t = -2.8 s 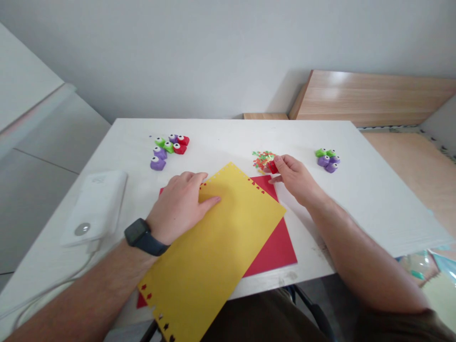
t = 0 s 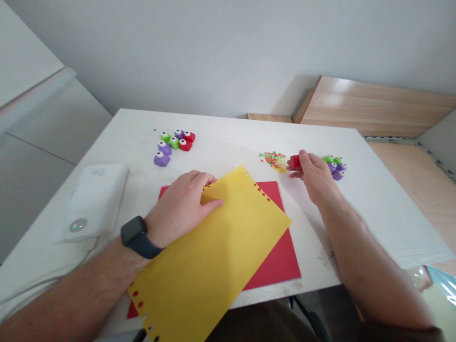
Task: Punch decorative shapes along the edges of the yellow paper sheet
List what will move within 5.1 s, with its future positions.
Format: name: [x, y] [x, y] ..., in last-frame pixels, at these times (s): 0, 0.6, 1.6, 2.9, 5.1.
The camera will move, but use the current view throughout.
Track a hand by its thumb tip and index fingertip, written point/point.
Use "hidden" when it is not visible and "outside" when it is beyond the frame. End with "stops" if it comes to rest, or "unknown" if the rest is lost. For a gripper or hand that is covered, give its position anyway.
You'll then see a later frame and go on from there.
yellow paper sheet: [212, 249] [211, 248] [209, 237] [227, 191] [152, 142]
red craft punch: [295, 162] [287, 167] [276, 178] hidden [274, 175]
left hand: [218, 200]/[214, 187] [211, 190]/[213, 185] [204, 173]/[204, 174] [220, 190]/[211, 166] [205, 186]/[207, 195]
right hand: [299, 148]/[293, 161] [291, 151]/[286, 166] [273, 179]/[272, 177] [274, 173]/[275, 179] [279, 171]/[273, 168]

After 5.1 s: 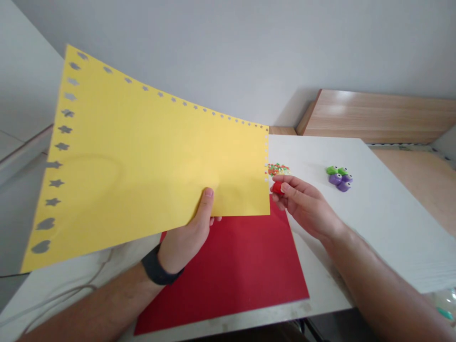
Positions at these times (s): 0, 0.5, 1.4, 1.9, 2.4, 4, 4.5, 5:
red craft punch: [278, 188] [274, 188] [272, 188] [271, 189] [271, 190] stops
left hand: [213, 200]/[214, 208] [217, 202]/[213, 216] stops
right hand: [282, 185]/[276, 181] [277, 186]/[272, 181] [276, 186]/[271, 182] [273, 189]/[270, 184] [272, 192]/[270, 185] [267, 198]/[264, 190] [264, 196]/[265, 193] [264, 194]/[264, 192]

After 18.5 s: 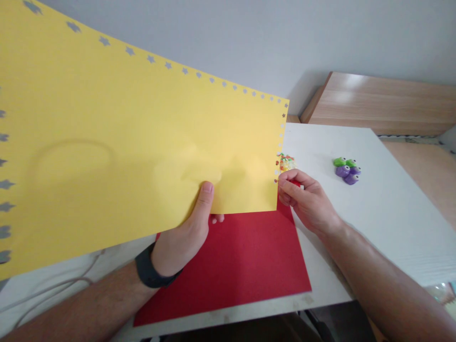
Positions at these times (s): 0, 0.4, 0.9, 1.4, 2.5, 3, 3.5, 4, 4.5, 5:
yellow paper sheet: [160, 152] [160, 152] [160, 152] [160, 152] [156, 153] [128, 155] [91, 157] [41, 160] [45, 152] [60, 150]
red craft punch: [296, 184] [297, 184] [297, 184] [297, 184] [302, 177] [322, 172] [326, 180] [330, 191] [336, 208] [336, 208]
right hand: [280, 181]/[281, 184] [280, 179]/[280, 183] [279, 179]/[279, 183] [279, 179]/[279, 183] [291, 172]/[286, 166] [317, 172]/[317, 165] [319, 166]/[328, 159] [327, 165]/[331, 158] [217, 188]/[214, 173] [198, 179]/[194, 169]

